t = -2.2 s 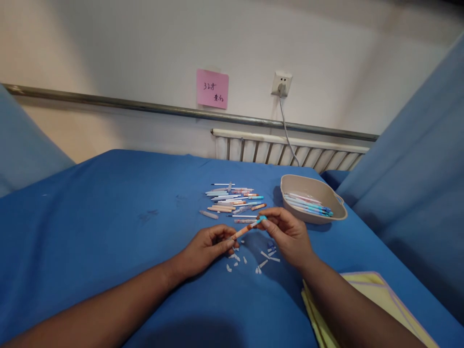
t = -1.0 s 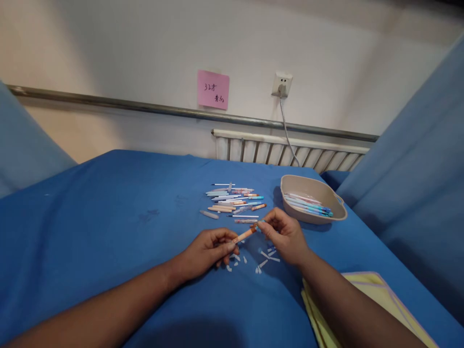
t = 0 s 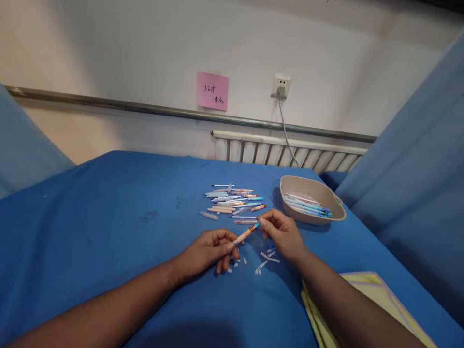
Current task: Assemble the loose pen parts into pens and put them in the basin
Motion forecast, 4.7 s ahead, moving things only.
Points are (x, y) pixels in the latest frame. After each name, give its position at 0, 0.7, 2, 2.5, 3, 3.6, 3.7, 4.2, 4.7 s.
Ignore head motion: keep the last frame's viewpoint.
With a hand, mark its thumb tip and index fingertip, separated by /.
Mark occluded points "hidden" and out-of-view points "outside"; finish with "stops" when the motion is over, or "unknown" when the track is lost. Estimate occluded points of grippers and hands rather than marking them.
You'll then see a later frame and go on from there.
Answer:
right hand: (260, 220)/(261, 225) (259, 220)/(266, 233) (264, 215)/(259, 233) (261, 217)/(254, 215) (260, 216)/(260, 224) (262, 215)/(256, 216) (260, 216)/(257, 220) (257, 216)/(262, 228) (267, 210)/(254, 224)

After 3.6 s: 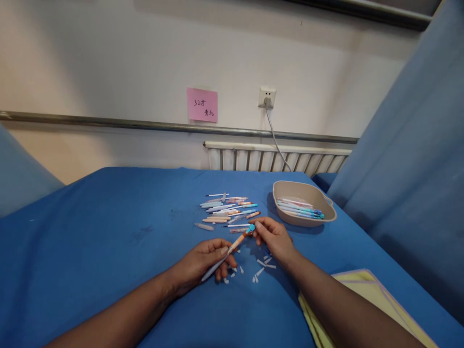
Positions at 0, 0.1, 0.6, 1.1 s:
right hand: (256, 223)/(251, 225) (255, 224)/(252, 228) (251, 225)/(257, 236) (260, 218)/(250, 232)

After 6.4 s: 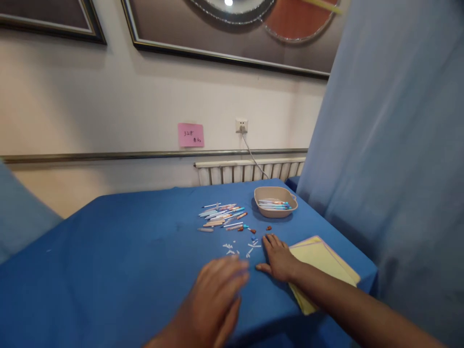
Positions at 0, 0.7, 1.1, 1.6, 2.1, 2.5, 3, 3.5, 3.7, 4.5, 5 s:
translucent gray pen grip barrel: (206, 229) (206, 229) (207, 231) (208, 234) (208, 235) (210, 234) (215, 232) (217, 231) (216, 231) (216, 230) (214, 228)
left hand: (232, 300)/(236, 268) (242, 251)/(238, 231) (219, 231)/(220, 222) (207, 234)/(210, 231) (208, 238)/(211, 231) (212, 232)/(210, 235) (217, 230)/(215, 233) (219, 228)/(217, 232) (219, 227)/(218, 232) (218, 227)/(217, 231) (216, 226)/(219, 225)
right hand: (255, 268)/(261, 239) (239, 255)/(237, 236) (239, 237)/(237, 229) (236, 230)/(234, 229) (239, 228)/(239, 228) (239, 231)/(240, 231) (240, 228)/(242, 228) (242, 226)/(243, 229) (243, 228)/(243, 229) (243, 229)/(240, 230) (239, 224)/(236, 226)

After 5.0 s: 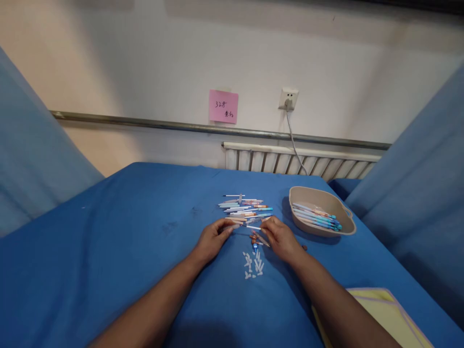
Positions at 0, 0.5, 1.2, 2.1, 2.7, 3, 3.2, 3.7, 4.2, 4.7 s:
translucent gray pen grip barrel: (233, 227) (234, 231) (236, 238) (226, 226) (233, 233) (234, 236) (232, 231) (225, 223) stops
white ink refill: (257, 228) (253, 232) (251, 238) (261, 225) stops
left hand: (236, 228)/(239, 225) (238, 234)/(240, 229) (241, 241)/(240, 228) (233, 231)/(234, 228) (237, 239)/(236, 239) (238, 243)/(233, 245) (237, 240)/(235, 241) (234, 227)/(227, 219) (235, 228)/(229, 214) (233, 225)/(224, 207)
right hand: (265, 230)/(260, 232) (262, 234)/(257, 237) (258, 237)/(258, 244) (265, 226)/(267, 234) (263, 225)/(265, 231) (263, 226)/(264, 232) stops

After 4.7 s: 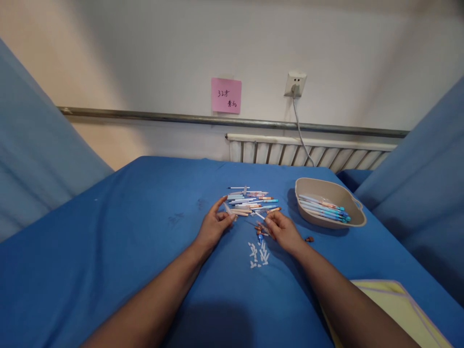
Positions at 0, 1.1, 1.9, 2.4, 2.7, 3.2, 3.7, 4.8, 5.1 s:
translucent gray pen grip barrel: (229, 212) (233, 218) (244, 232) (245, 231) (244, 229) (236, 224) (247, 236) (238, 230) (237, 231)
white ink refill: (262, 217) (254, 225) (252, 234) (255, 237) (259, 240) (251, 223) (253, 231) (244, 216) (244, 217)
left hand: (237, 216)/(228, 198) (241, 220)/(234, 210) (254, 238)/(248, 220) (257, 240)/(249, 219) (254, 236)/(247, 219) (246, 226)/(241, 217) (255, 237)/(258, 237) (244, 222)/(246, 220) (244, 223)/(246, 221)
right hand: (266, 220)/(267, 224) (260, 228)/(259, 230) (256, 230)/(253, 227) (262, 226)/(252, 226) unknown

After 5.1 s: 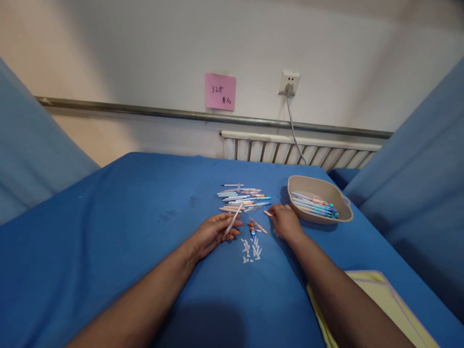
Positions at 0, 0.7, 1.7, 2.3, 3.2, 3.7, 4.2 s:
translucent gray pen grip barrel: (229, 228) (235, 227) (238, 231) (239, 232) (234, 224) (238, 230) (233, 227)
white ink refill: (236, 214) (246, 221) hidden hidden hidden hidden (248, 221)
peach pen barrel with brown end: (269, 215) (261, 214) (252, 227) (254, 226) (257, 223) (256, 226) (271, 214)
left hand: (236, 220)/(239, 218) (241, 227)/(243, 225) (242, 234)/(245, 227) (245, 233)/(249, 233) (243, 231)/(239, 216) (245, 232)/(245, 228) (238, 227)/(241, 226)
right hand: (273, 215)/(269, 212) (264, 213)/(262, 217) (251, 229)/(249, 230) (249, 231)/(251, 229) (253, 227)/(254, 226) (251, 229)/(252, 229) (268, 213)/(269, 216)

